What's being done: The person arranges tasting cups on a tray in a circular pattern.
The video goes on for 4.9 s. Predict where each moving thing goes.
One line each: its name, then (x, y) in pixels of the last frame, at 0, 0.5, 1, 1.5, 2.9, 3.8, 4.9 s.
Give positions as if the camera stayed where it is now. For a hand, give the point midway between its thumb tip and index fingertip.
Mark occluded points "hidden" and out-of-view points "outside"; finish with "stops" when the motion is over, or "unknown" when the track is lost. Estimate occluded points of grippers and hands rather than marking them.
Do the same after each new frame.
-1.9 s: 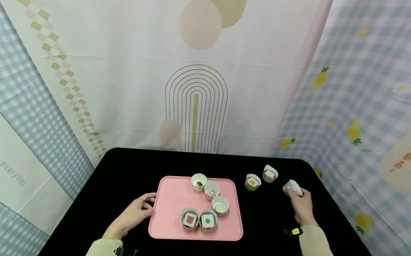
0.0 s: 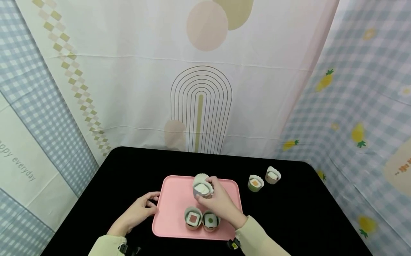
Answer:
paper cup with pale green-centered sushi: (203, 190) (189, 194) (186, 197) (185, 196) (182, 207) stops
right hand: (201, 189) (189, 194) (186, 196) (184, 195) (181, 203) (226, 181) (260, 182)

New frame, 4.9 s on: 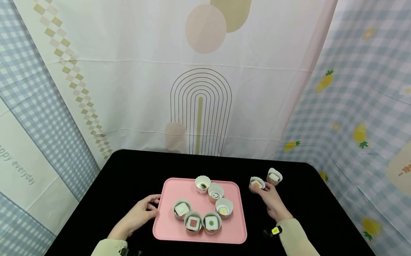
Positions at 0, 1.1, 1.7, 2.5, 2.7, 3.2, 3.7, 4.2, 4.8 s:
green paper cup with orange-centered sushi: (256, 185) (256, 186) (255, 187) (254, 188) (255, 187) (245, 178) (220, 177) (202, 182) (189, 187)
right hand: (261, 184) (255, 186) (255, 187) (255, 188) (255, 187) (244, 177) (218, 178) (200, 183) (188, 189)

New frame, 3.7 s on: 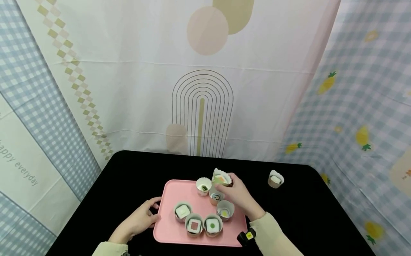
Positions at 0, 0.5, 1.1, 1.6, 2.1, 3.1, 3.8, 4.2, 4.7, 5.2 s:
green paper cup with orange-centered sushi: (221, 179) (204, 184) (190, 189) (187, 189) (184, 192) (183, 196) stops
right hand: (220, 180) (201, 185) (189, 190) (186, 189) (184, 191) (183, 193) (189, 188) (219, 176) (255, 178) (278, 181)

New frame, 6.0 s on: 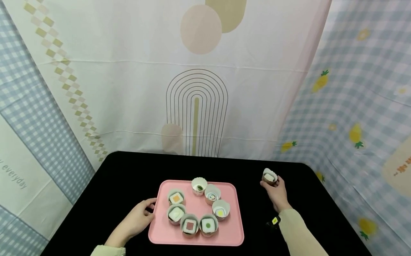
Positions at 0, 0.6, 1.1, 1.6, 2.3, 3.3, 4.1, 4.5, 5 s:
pinkish paper cup with white sushi: (270, 177) (264, 178) (263, 178) (265, 179) (250, 168) (185, 173) (183, 180) (183, 183) (184, 185)
right hand: (272, 178) (265, 179) (264, 180) (265, 180) (250, 168) (185, 173) (184, 179) (182, 178) (186, 180)

